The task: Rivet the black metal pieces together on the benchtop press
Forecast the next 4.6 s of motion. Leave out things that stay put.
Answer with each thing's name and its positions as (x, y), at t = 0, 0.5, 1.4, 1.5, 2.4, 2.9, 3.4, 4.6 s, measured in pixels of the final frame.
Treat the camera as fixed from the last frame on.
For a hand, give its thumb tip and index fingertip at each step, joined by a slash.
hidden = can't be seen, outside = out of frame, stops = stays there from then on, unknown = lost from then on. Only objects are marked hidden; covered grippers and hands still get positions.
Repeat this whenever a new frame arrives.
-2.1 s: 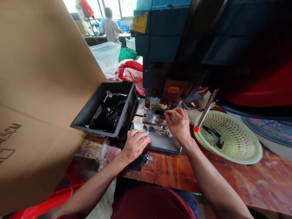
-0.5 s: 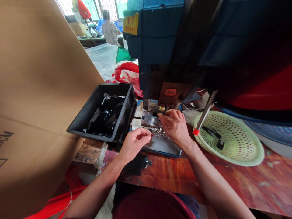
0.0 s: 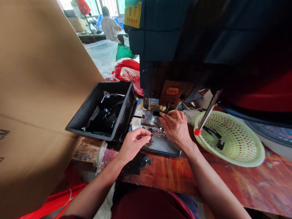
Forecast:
small black metal tab: (151, 134) (153, 133) (157, 113) (158, 113) hidden hidden hidden hidden
left hand: (152, 137)/(151, 136) (153, 134)/(153, 134) (158, 115)/(159, 112) (158, 115)/(159, 112) (154, 115)/(161, 114) (155, 115)/(161, 114) (155, 115)/(161, 114) (154, 117)/(159, 115)
right hand: (161, 118)/(160, 113) (162, 124)/(159, 125) (173, 127)/(171, 128) (173, 127)/(171, 129) (177, 127)/(175, 129) (180, 126)/(178, 129) (187, 131)/(189, 127) (164, 119)/(162, 114)

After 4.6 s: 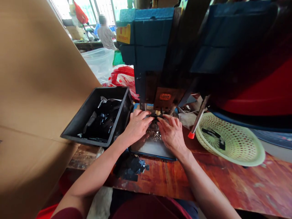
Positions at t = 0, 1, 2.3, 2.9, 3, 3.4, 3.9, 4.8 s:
flat black metal plate: (156, 116) (156, 116) (157, 118) (156, 119) (157, 118) (157, 118) (156, 118) (219, 148)
left hand: (150, 121)/(155, 119) (151, 121)/(155, 118) (152, 122)/(154, 117) (152, 122)/(155, 117) (150, 121)/(153, 116) (140, 138)/(144, 134) (136, 166)/(138, 161) (144, 150)/(143, 141)
right hand: (160, 123)/(157, 118) (160, 122)/(158, 117) (160, 122)/(159, 117) (160, 123)/(158, 118) (169, 123)/(166, 119) (185, 135)/(181, 131) (160, 119)/(161, 117) (158, 141)/(158, 141)

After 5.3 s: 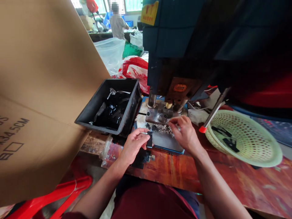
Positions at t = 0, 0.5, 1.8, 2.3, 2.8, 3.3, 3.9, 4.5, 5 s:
flat black metal plate: (149, 139) (147, 140) (147, 142) (147, 142) (146, 143) (147, 143) (149, 138) (156, 135) (159, 133)
left hand: (152, 135)/(150, 131) (148, 135)/(147, 131) (149, 137)/(149, 134) (149, 137)/(149, 134) (147, 139)/(147, 134) (148, 140)/(148, 134) (149, 137)/(148, 131) (153, 133)/(151, 132) (154, 133)/(154, 129)
right hand: (169, 123)/(169, 124) (167, 110)/(166, 112) (169, 113)/(165, 113) (169, 113)/(167, 113) (166, 115)/(164, 116) (168, 110)/(168, 110) (173, 118)/(172, 120) (167, 140)/(160, 139) (166, 136)/(164, 129)

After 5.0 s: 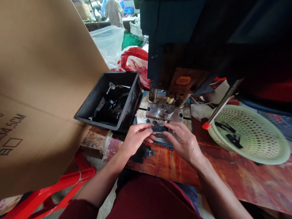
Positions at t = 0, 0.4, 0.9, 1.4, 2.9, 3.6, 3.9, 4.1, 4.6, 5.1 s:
flat black metal plate: (159, 129) (165, 113) (164, 106) stops
left hand: (154, 129)/(155, 125) (160, 110)/(160, 108) (160, 105)/(162, 103) (159, 105)/(162, 104) (150, 124)/(151, 125) (150, 125)/(150, 124) (149, 125)/(150, 122) (151, 126)/(151, 124) (154, 128)/(153, 124) (153, 129)/(153, 125)
right hand: (166, 133)/(164, 125) (172, 115)/(171, 111) (171, 108)/(170, 105) (175, 108)/(172, 104) (167, 146)/(162, 145) (168, 106)/(166, 108) (170, 109)/(167, 111) stops

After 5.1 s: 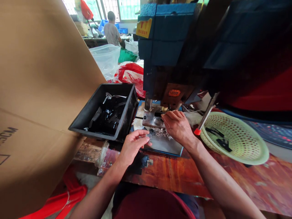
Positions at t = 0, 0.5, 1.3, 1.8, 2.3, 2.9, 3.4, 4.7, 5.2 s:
flat black metal plate: (160, 115) (160, 115) (160, 115) (160, 115) (160, 115) (160, 115) (160, 115) (223, 143) (223, 143)
flat black metal plate: hidden hidden hidden hidden hidden hidden hidden (141, 150) (146, 147)
small black metal tab: (149, 136) (149, 132) (156, 114) (157, 114) hidden hidden hidden hidden hidden
left hand: (151, 137)/(150, 134) (151, 132)/(149, 130) (156, 116)/(158, 114) (157, 115)/(160, 113) (158, 115)/(162, 115) (149, 120)/(152, 117) (136, 158)/(139, 153) (140, 148)/(140, 141) (146, 143)/(145, 139)
right hand: (165, 118)/(163, 120) (160, 128)/(159, 130) (173, 122)/(170, 125) (172, 126)/(170, 129) (180, 125)/(177, 127) (198, 127)/(194, 126) (163, 115)/(165, 114) (167, 135)/(167, 135) (170, 120)/(169, 122)

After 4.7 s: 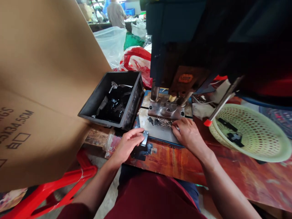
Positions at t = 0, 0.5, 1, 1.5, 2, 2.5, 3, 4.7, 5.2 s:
flat black metal plate: (145, 138) (149, 135) (150, 133) (149, 131) (157, 129) (164, 123) (165, 121) hidden (222, 159)
left hand: (145, 136)/(144, 130) (150, 132)/(149, 128) (150, 131)/(146, 130) (147, 127)/(144, 128) (154, 126)/(154, 127) (158, 122)/(158, 121) (158, 121)/(160, 119) (137, 146)/(137, 150) (139, 146)/(139, 145)
right hand: (173, 126)/(172, 126) (177, 110)/(176, 112) (169, 104)/(169, 106) (177, 112)/(177, 114) (168, 134)/(163, 130) (169, 128)/(167, 120) (169, 126)/(167, 119) unknown

